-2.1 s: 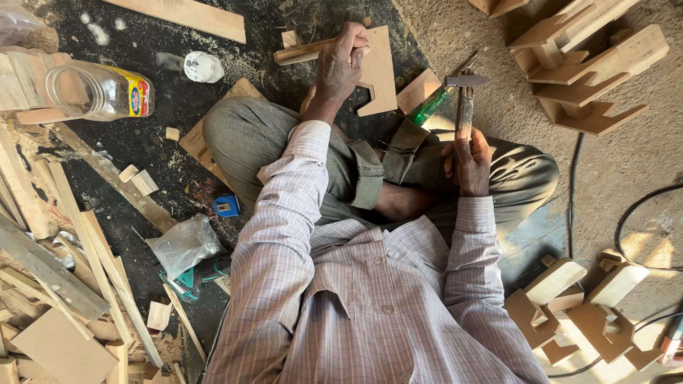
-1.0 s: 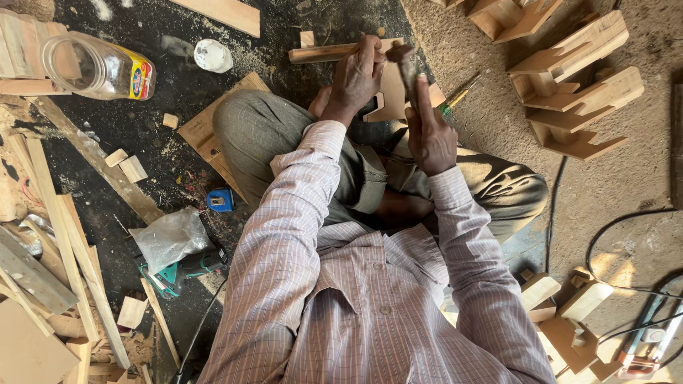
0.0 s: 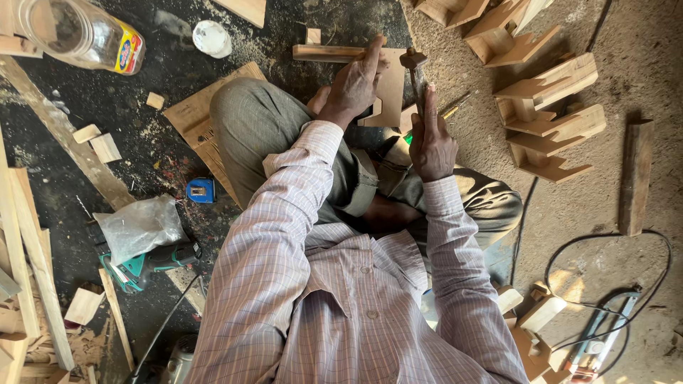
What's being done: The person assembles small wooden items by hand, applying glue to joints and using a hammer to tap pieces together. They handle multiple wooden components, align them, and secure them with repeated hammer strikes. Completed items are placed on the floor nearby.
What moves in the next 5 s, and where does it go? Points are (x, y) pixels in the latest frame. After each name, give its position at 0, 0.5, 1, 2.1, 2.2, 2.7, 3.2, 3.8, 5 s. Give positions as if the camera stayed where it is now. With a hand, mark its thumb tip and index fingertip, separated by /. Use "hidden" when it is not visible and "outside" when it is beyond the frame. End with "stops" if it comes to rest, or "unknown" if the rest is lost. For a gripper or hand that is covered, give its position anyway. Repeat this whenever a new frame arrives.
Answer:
hammer with wooden handle: (418, 91) (406, 84) (407, 84) (418, 87) (433, 92) (405, 92) (439, 93) (418, 83) (426, 116)
left hand: (386, 64)/(388, 18) (404, 97)/(377, 34) (403, 95)/(380, 29) (397, 89)/(379, 27) (397, 91)/(379, 29) (394, 89)/(378, 25) (393, 91)/(378, 31) (390, 89)/(376, 29) (359, 46)/(364, 30)
right hand: (415, 115)/(433, 88) (417, 106)/(409, 79) (421, 106)/(415, 78) (417, 105)/(427, 75) (427, 107)/(448, 81) (406, 111)/(417, 82) (432, 110)/(457, 85) (413, 103)/(429, 73) (415, 116)/(437, 102)

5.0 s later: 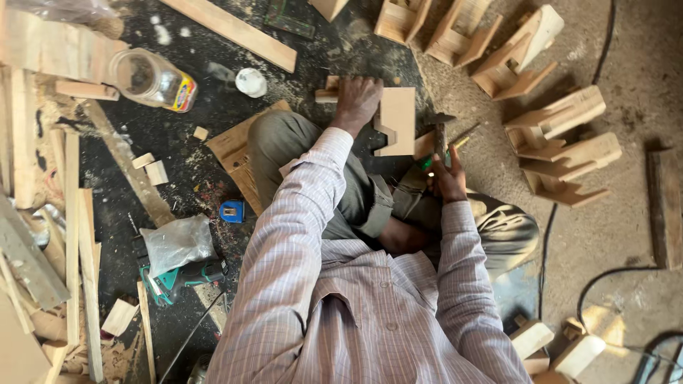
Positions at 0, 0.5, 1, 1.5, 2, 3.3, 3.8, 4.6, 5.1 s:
wooden holder with notched side panels: (386, 113) (260, 20) (245, 5) (253, 20) stops
wooden holder with notched side panels: (530, 343) (530, 343) (530, 343) (530, 343) (499, 349) (519, 220) (410, 128) (408, 123) (411, 121)
small T-shaped wooden block: hidden hidden hidden hidden hidden (526, 234) (439, 133) (429, 131) (462, 133)
left hand: (378, 88)/(383, 75) outside (254, 3)/(251, 9) (241, 43)/(238, 28) (265, 58)/(268, 44) (325, 100)/(325, 82) (363, 150)/(387, 101) (367, 118)/(376, 101) (369, 115)/(374, 94)
right hand: (432, 150)/(453, 137) (438, 151)/(446, 138) (442, 159)/(454, 151) (438, 193)/(464, 182) (475, 331)/(516, 351) (514, 259)/(518, 251) (429, 161)/(429, 149) (443, 128)/(448, 115) (464, 139)/(483, 122)

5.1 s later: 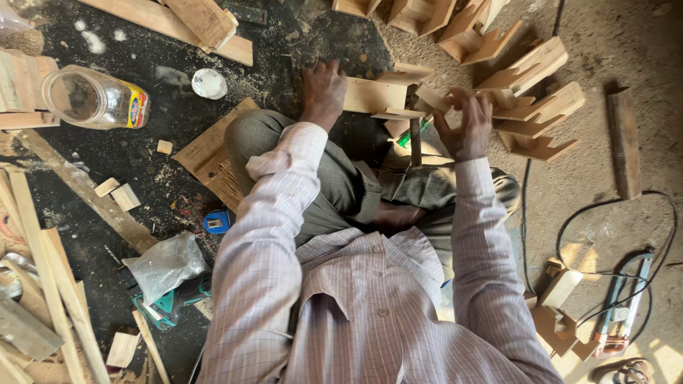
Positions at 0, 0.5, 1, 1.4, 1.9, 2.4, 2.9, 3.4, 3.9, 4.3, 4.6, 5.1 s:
small T-shaped wooden block: (432, 99) (342, 123) (223, 180) (240, 194) (246, 197) (246, 195) (242, 190) (234, 153) (265, 145) (281, 149) (293, 148) (305, 148)
left hand: (336, 92)/(338, 70) (354, 137)/(335, 100) (235, 186)/(207, 171) (248, 198)/(227, 187) (254, 201)/(235, 191) (255, 199)/(236, 189) (252, 195)/(230, 185) (255, 159)/(209, 148) (283, 157)/(231, 138) (294, 160)/(252, 140) (303, 162)/(264, 137) (313, 162)/(280, 136)
right hand: (436, 105)/(452, 86) (350, 162)/(374, 134) (264, 83)/(258, 51) (285, 84)/(272, 64) (284, 95)/(277, 73) (287, 97)/(269, 70) (289, 84)/(285, 66) (302, 106)/(284, 82) (306, 164)/(281, 142) (318, 185)/(294, 157) (326, 181)/(314, 164) (335, 162)/(330, 139)

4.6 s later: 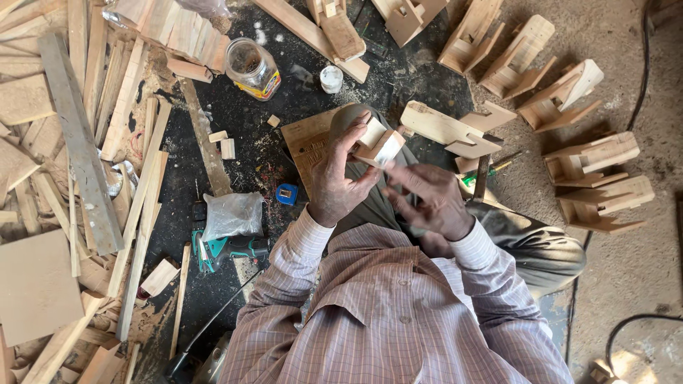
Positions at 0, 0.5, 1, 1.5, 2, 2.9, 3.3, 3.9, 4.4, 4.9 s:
small T-shaped wooden block: (378, 143) (388, 146) (394, 146) (401, 147) (391, 145) (370, 147) (311, 145) (306, 162) (308, 162) (312, 162)
left hand: (379, 161)/(362, 123) (387, 163)/(375, 125) (395, 162)/(383, 126) (401, 164)/(390, 127) (395, 164)/(383, 139) (375, 167)/(359, 145) (318, 162)/(299, 147) (315, 177)/(296, 164) (317, 178)/(299, 164) (320, 177)/(304, 164)
right hand: (389, 188)/(392, 157) (404, 172)/(412, 142) (419, 167)/(426, 147) (416, 175)/(437, 146) (408, 210)/(433, 154) (405, 174)/(423, 150) (376, 109)/(376, 85) (362, 128)/(356, 110) (361, 129)/(361, 117) (357, 128)/(353, 104)

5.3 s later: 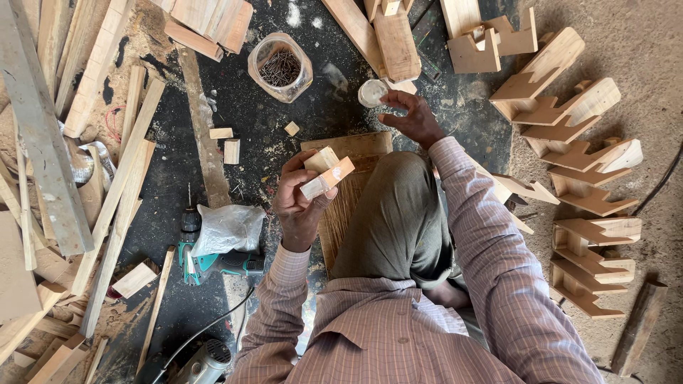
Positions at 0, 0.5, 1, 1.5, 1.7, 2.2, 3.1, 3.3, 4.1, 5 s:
small T-shaped wooden block: (327, 173) (363, 163) (389, 188) (410, 203) (415, 206) (423, 207) (430, 211) (429, 216) (415, 223) (410, 221)
left hand: (332, 192)/(317, 175) (361, 188)/(347, 167) (380, 217)/(369, 187) (398, 229)/(391, 200) (401, 233)/(396, 204) (409, 228)/(405, 203) (418, 232)/(416, 210) (413, 235)/(416, 213) (396, 237)/(406, 204) (392, 233)/(404, 199)
right hand: (379, 118)/(383, 98) (416, 189)/(424, 152) (390, 226)/(415, 203) (433, 223)/(456, 212) (428, 219)/(464, 210) (420, 226)/(488, 215) (378, 270)/(443, 230) (387, 280)/(447, 248) (444, 234)/(462, 228) (427, 243)/(452, 230)

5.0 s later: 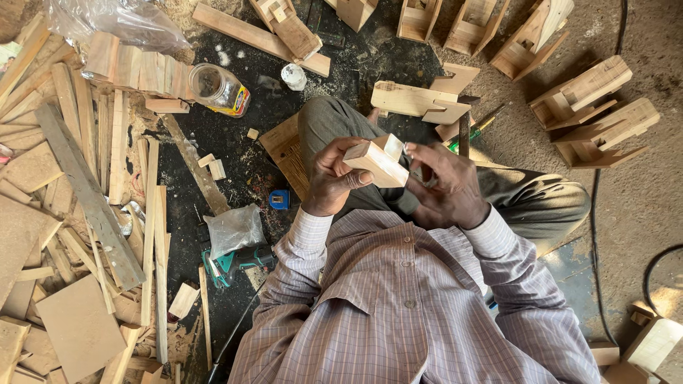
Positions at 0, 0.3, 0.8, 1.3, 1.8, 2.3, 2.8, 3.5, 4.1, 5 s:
small T-shaped wooden block: (377, 161) (378, 161) (326, 147) (282, 172) (287, 177) (292, 177) (289, 172) (295, 154) (323, 149) (339, 147)
left hand: (367, 179)/(361, 145) (367, 179)/(362, 145) (319, 170)/(311, 143) (284, 192)/(266, 174) (288, 196)/(273, 181) (293, 193)/(278, 180) (294, 189)/(278, 177) (302, 168)/(285, 161) (327, 166)/(307, 152) (339, 165)/(316, 154)
right hand: (403, 174)/(407, 145) (405, 177)/(408, 138) (400, 144)/(415, 99) (352, 98)/(342, 76) (356, 118)/(347, 104) (352, 119)/(349, 106) (356, 116)/(348, 99) (355, 93)/(347, 85) (342, 181)/(329, 150) (374, 161)/(378, 127)

